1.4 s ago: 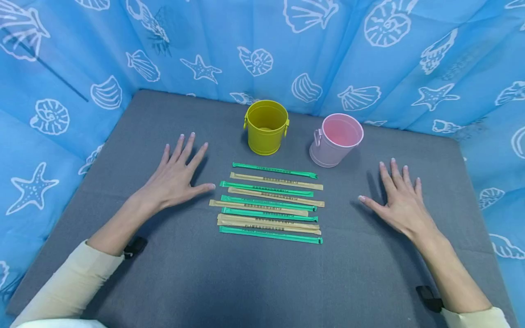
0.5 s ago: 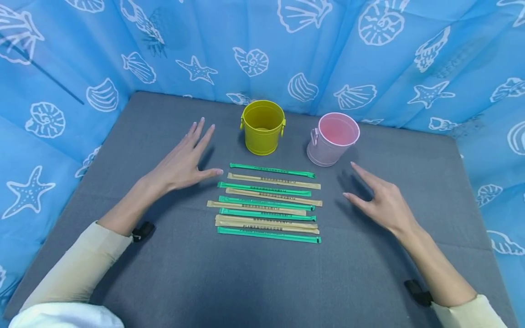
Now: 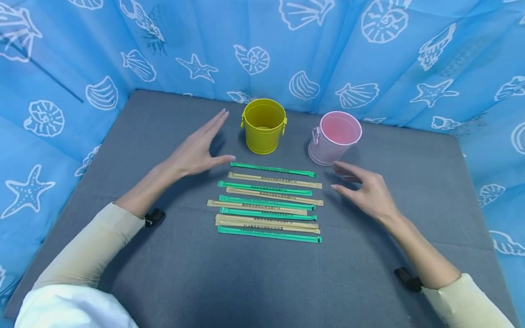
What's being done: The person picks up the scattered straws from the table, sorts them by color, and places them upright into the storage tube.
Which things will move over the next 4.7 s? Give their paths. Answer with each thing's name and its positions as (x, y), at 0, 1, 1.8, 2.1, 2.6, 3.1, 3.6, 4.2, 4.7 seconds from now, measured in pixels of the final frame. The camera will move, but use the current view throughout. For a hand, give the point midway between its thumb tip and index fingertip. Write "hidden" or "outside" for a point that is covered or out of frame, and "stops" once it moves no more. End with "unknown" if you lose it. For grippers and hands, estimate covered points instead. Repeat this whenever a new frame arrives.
green wrapped straw: (272, 169) (272, 169) (273, 170) (274, 170) (275, 164) (293, 153) (308, 126) (307, 113) (292, 115)
left hand: (236, 136) (256, 120) (261, 116) stops
right hand: (339, 177) (314, 171) (305, 176) (306, 176) (311, 172) (332, 151) (349, 122) (341, 109) (315, 109)

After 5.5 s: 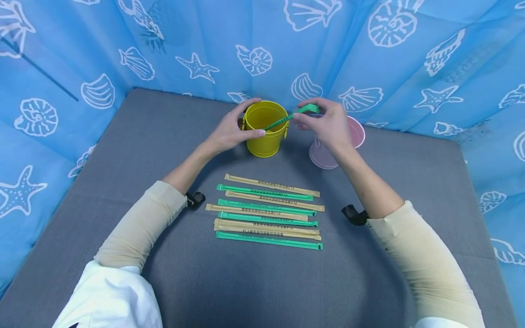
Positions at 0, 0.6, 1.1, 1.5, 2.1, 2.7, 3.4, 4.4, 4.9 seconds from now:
green wrapped straw: (266, 192) (266, 192) (266, 192) (266, 192) (266, 192) (266, 192) (265, 192) (278, 185) (288, 166)
right hand: (301, 111) (320, 113) (325, 125) (327, 148) (319, 173) (308, 188) (299, 196) (310, 184) (326, 164)

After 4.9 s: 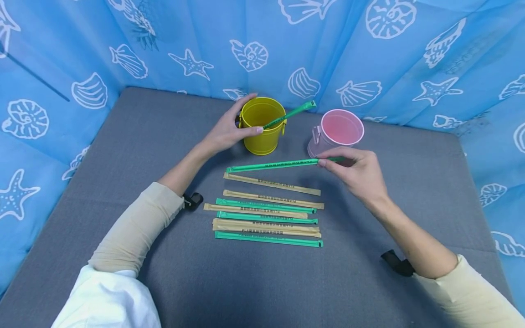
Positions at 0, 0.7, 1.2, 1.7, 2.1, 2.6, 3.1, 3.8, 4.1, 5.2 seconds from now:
green wrapped straw: (285, 164) (307, 134) (312, 108) (303, 107) (293, 107) (288, 105) stops
right hand: (325, 161) (347, 127) (350, 101) (334, 97) (319, 92) (311, 89) (301, 90) (307, 96) (317, 98) (331, 135)

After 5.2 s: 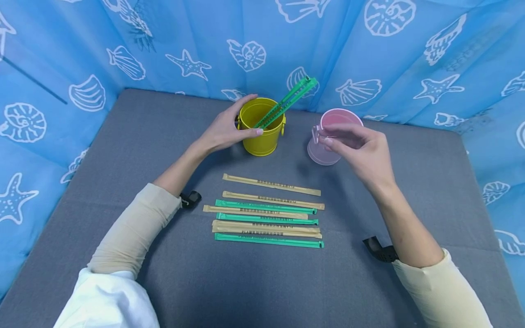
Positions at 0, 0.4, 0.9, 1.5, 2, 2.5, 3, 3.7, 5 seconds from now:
green wrapped straw: (266, 207) (266, 207) (266, 207) (266, 207) (266, 207) (267, 208) (268, 210) (278, 186) (311, 134)
right hand: (330, 134) (327, 158) (322, 180) (316, 197) (309, 207) (305, 213) (304, 214) (319, 192) (359, 125)

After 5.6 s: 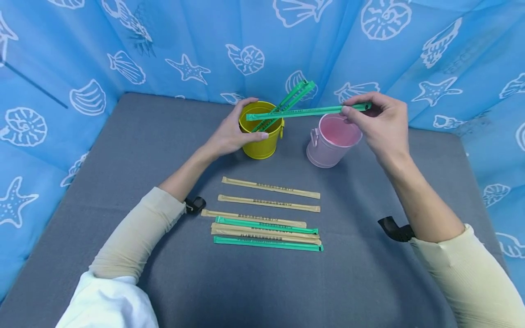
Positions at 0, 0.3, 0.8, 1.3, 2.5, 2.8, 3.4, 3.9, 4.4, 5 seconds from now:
green wrapped straw: (308, 112) (300, 114) (289, 114) (283, 113) stops
right hand: (349, 105) (333, 106) (318, 101) (306, 98) (315, 104) (323, 113) (328, 149) (324, 180) (319, 206) (308, 226)

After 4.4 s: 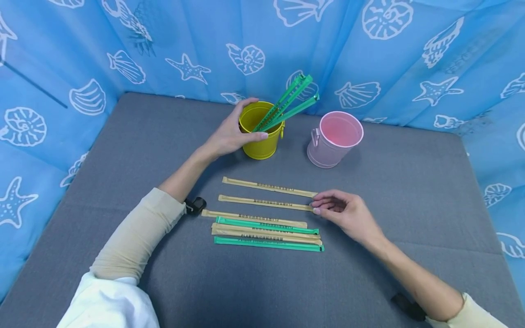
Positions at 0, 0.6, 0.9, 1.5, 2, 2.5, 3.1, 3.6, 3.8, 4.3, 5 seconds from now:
green wrapped straw: (267, 226) (267, 226) (268, 226) (269, 227) (279, 210) (296, 175) (307, 152) (311, 125) (312, 119) (302, 120) (294, 114)
right hand: (319, 206) (309, 227) (305, 230) (307, 226) (316, 206) (339, 177) (351, 149) (352, 123) (351, 117) (333, 114) (323, 104)

